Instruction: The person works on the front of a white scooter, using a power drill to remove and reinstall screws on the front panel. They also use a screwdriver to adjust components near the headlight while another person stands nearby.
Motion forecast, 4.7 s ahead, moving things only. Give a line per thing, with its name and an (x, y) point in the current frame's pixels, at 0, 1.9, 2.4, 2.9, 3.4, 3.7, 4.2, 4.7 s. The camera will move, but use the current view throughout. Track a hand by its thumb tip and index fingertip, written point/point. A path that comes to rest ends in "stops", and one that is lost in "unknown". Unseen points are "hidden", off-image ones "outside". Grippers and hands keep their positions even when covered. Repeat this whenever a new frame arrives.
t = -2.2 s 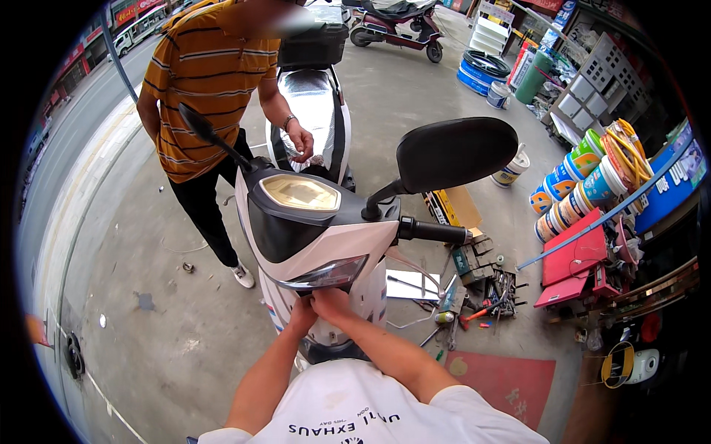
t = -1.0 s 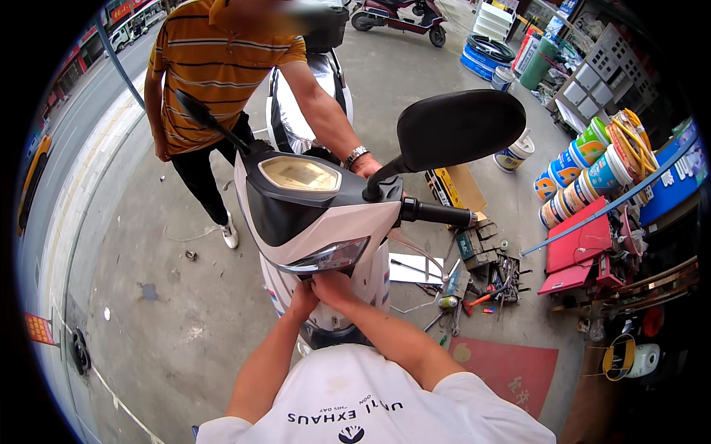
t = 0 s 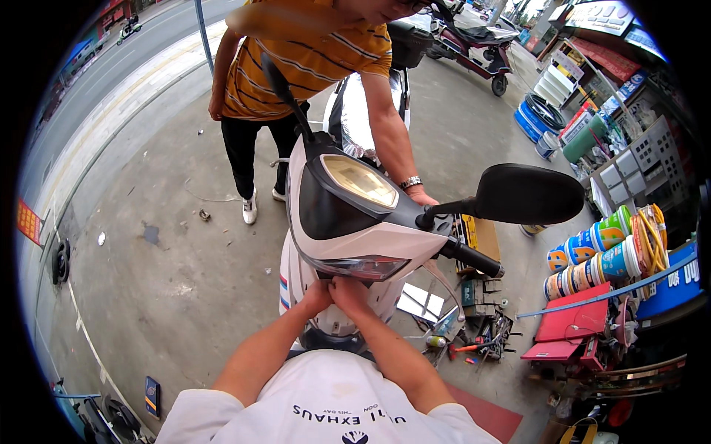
right hand: (330, 285)/(336, 285) (330, 284)/(336, 284) (344, 278)/(348, 268) (351, 280)/(350, 283) (351, 282)/(350, 283) (350, 280)/(350, 277) (340, 269)/(337, 260) (344, 274)/(340, 269)

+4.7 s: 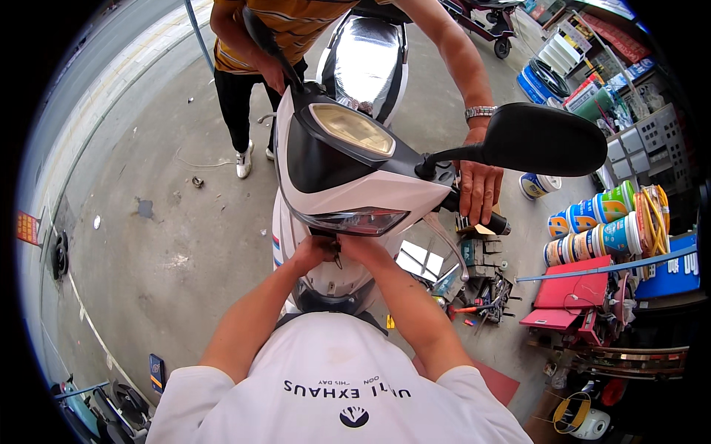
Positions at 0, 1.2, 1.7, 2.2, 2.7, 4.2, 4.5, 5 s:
thin black wires with connector: (337, 252) (337, 250) (340, 250) (338, 250) (338, 251) (333, 260) (353, 255) (355, 254)
left hand: (333, 256)/(339, 243) (333, 252)/(340, 246) (333, 254)/(340, 245) (333, 254)/(340, 245) (332, 255)/(340, 247) (318, 256)/(324, 245) (315, 253)/(322, 245) (322, 262)/(328, 247)
right hand: (339, 231)/(335, 225) (340, 242)/(343, 234) (348, 244)/(350, 242) (345, 241)/(346, 240) (345, 242)/(346, 241) (338, 273)/(338, 267) (360, 261)/(361, 257) (364, 260)/(364, 256)

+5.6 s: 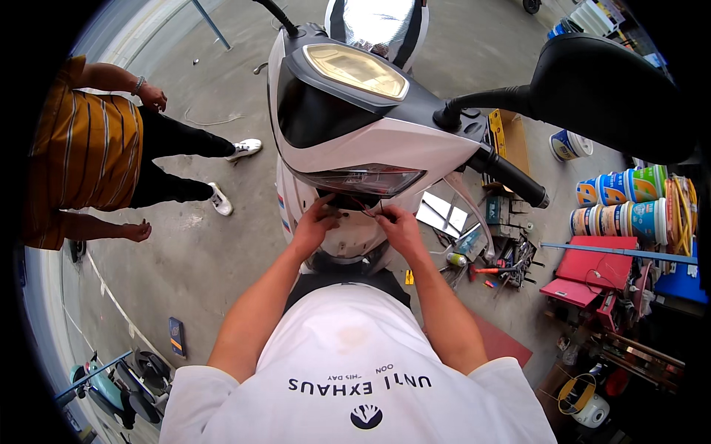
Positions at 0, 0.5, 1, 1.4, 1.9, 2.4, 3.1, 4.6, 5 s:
thin black wires with connector: (369, 211) (358, 212) (352, 215) (351, 215) (342, 204) (338, 201) (342, 207) (343, 213) (344, 215)
left hand: (335, 220)/(335, 197) (333, 198)/(336, 187) (333, 193)/(341, 187) (331, 192)/(339, 187) (335, 200)/(338, 189) (334, 201)/(340, 191) (336, 204)/(343, 194) (338, 208)/(345, 198) (341, 208)/(346, 199)
right hand: (378, 218)/(378, 213) (366, 223)/(364, 218) (357, 223)/(355, 220) (351, 220)/(352, 218) (346, 209)/(349, 209) (342, 209)/(346, 209) (343, 215)/(345, 213) (349, 208)/(353, 211) (351, 208)/(353, 212)

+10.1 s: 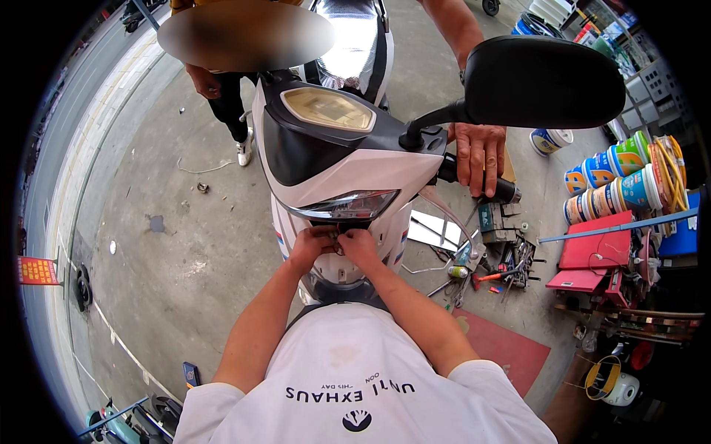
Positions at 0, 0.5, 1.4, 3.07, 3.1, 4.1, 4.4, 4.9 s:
thin black wires with connector: (337, 243) (337, 244) (338, 243) (337, 245) (337, 245) (339, 240) (351, 236) (346, 255)
left hand: (333, 240)/(338, 231) (334, 241)/(339, 231) (334, 241)/(339, 231) (333, 241)/(339, 230) (333, 241)/(339, 230) (327, 237)/(329, 226) (329, 243)/(330, 229) (341, 254)/(344, 245)
right hand: (341, 236)/(342, 242) (341, 236)/(343, 242) (342, 236)/(342, 243) (341, 237)/(342, 243) (341, 237)/(342, 243) (338, 247)/(343, 245) (359, 243)/(356, 241) (349, 261)/(344, 257)

